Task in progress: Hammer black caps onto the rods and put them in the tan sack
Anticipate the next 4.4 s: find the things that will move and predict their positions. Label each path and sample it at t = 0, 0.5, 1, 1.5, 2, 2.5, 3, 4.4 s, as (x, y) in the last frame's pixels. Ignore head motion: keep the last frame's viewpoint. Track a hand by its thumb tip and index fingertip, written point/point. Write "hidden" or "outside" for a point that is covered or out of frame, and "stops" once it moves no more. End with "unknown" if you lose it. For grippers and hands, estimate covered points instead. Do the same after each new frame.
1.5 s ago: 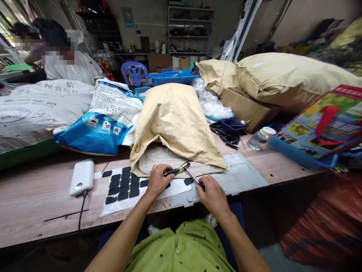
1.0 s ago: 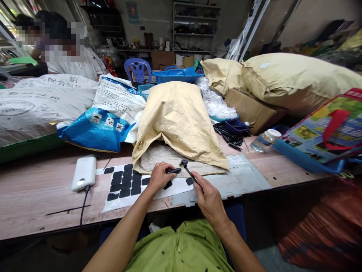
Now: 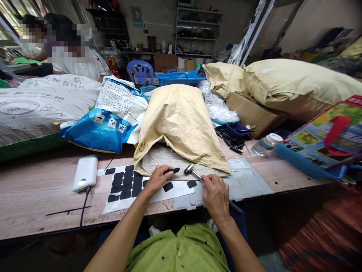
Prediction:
black pen-like rod: (171, 172) (171, 171) (180, 228) hidden hidden hidden hidden hidden
black pen-like rod: hidden hidden hidden hidden hidden hidden (178, 159) (174, 173)
left hand: (172, 172)/(175, 170) (172, 169)/(175, 171) (182, 229)/(181, 232) (177, 223)/(175, 220) (179, 165)/(179, 171) (195, 141)/(195, 141) (180, 163)/(181, 158) (177, 176)/(177, 172)

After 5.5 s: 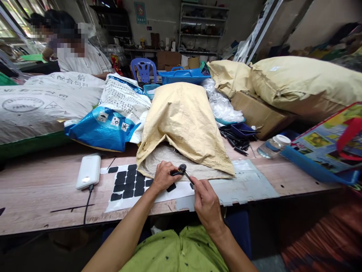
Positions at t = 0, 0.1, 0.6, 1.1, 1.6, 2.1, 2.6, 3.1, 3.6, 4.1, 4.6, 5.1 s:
small mallet with black handle: (198, 190) (196, 192) (210, 187) (213, 191) stops
black pen-like rod: (174, 173) (173, 172) (176, 173) (178, 176) (178, 179) (178, 178) (179, 179) (179, 182) (180, 179) (179, 180) (178, 180) (185, 231)
left hand: (181, 175)/(180, 173) (180, 176)/(179, 174) (179, 175)/(179, 171) (179, 177)/(180, 175) (174, 179)/(180, 179) (174, 178)/(179, 177) (175, 179)/(180, 179) (176, 182)/(180, 181) (177, 180)/(178, 179) (180, 182)/(179, 182) (180, 183)/(180, 181) (186, 237)/(188, 234)
right hand: (197, 187)/(189, 176) (195, 188)/(187, 178) (206, 184)/(202, 178) (181, 180)/(185, 180) (179, 181)/(183, 186) (177, 182)/(180, 180) (178, 182)/(181, 182) (180, 184)/(182, 186) (179, 181)/(183, 185) (180, 182)/(181, 184) (181, 182)/(183, 182) (187, 183)/(184, 187)

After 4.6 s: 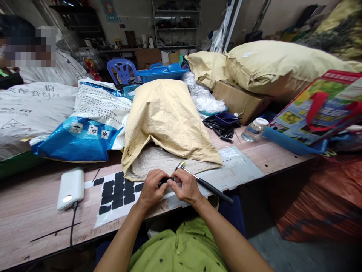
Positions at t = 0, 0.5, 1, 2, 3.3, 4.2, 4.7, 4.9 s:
small mallet with black handle: (204, 183) (204, 183) (204, 183) (204, 183) (189, 180) (194, 179) (199, 182) (201, 182)
black pen-like rod: (167, 179) (181, 227) hidden hidden hidden hidden hidden hidden
left hand: (169, 181)/(169, 179) (182, 233)/(183, 230) (178, 227)/(178, 220) (163, 152)/(164, 149) (167, 171)/(166, 168) (165, 171)/(165, 169) (163, 168)/(166, 169) (164, 170)/(167, 171)
right hand: (169, 181)/(173, 180) (174, 180)/(172, 185) (172, 183)/(173, 188) (173, 181)/(178, 188) (182, 172)/(178, 174) (186, 170)/(185, 171) (182, 173)/(181, 165) (169, 175)/(168, 165)

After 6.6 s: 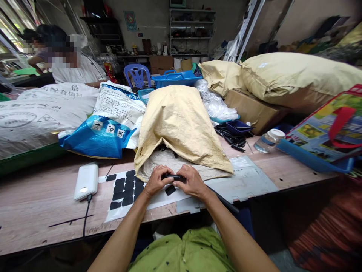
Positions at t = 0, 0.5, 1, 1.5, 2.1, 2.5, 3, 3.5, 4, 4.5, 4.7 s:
black pen-like rod: (174, 178) (173, 176) (173, 177) (174, 178) (172, 175) (171, 175) (195, 230) hidden hidden hidden hidden
left hand: (175, 177)/(174, 176) (174, 177)/(174, 177) (173, 176)/(175, 178) (173, 177)/(175, 178) (172, 176)/(172, 173) (173, 176)/(174, 171) (196, 233)/(197, 235) (189, 234)/(188, 226) (173, 150)/(171, 151) (170, 169)/(169, 168) (169, 174)/(169, 171)
right hand: (174, 183)/(176, 178) (174, 180)/(178, 180) (173, 181)/(178, 181) (173, 181)/(179, 183) (174, 181)/(178, 179) (184, 180)/(180, 171) (188, 175)/(183, 168) stops

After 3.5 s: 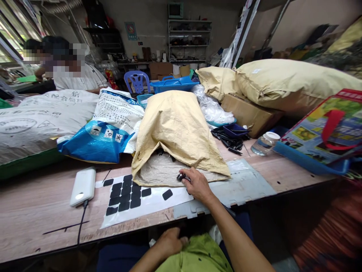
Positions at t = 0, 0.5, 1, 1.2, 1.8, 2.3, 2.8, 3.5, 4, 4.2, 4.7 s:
black pen-like rod: hidden hidden (167, 170) (166, 174) (167, 174) (166, 174) (166, 174) (168, 179) stops
left hand: (186, 240)/(186, 232) (170, 154)/(168, 155) (167, 173)/(166, 173) (166, 178)/(166, 175) (165, 172)/(166, 179) (165, 171)/(165, 180) (165, 171)/(163, 180) (170, 181)/(169, 179) stops
right hand: (185, 180)/(180, 172) (184, 180)/(180, 172) (184, 181)/(180, 172) (184, 181)/(180, 172) (183, 181)/(180, 172) (183, 180)/(180, 171) (183, 180)/(179, 172) (183, 181)/(180, 172) (183, 181)/(180, 172) (184, 181)/(180, 171) (193, 185)/(195, 186)

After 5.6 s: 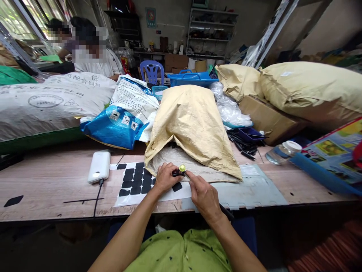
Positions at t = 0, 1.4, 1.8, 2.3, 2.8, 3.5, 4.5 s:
small mallet with black handle: (201, 192) (216, 186) stops
black pen-like rod: (176, 173) (182, 176) (182, 177) (182, 177) (184, 177) hidden hidden
left hand: (182, 177)/(180, 174) (180, 177)/(183, 175) (179, 176)/(182, 178) (180, 175)/(181, 181) (181, 175)/(181, 180) (183, 178)/(181, 179) (177, 146)/(175, 146)
right hand: (193, 182)/(186, 170) (185, 178)/(187, 181) (184, 178)/(186, 183) (185, 179)/(188, 185) (184, 180)/(186, 183) (203, 225)/(201, 224) (211, 185)/(212, 180)

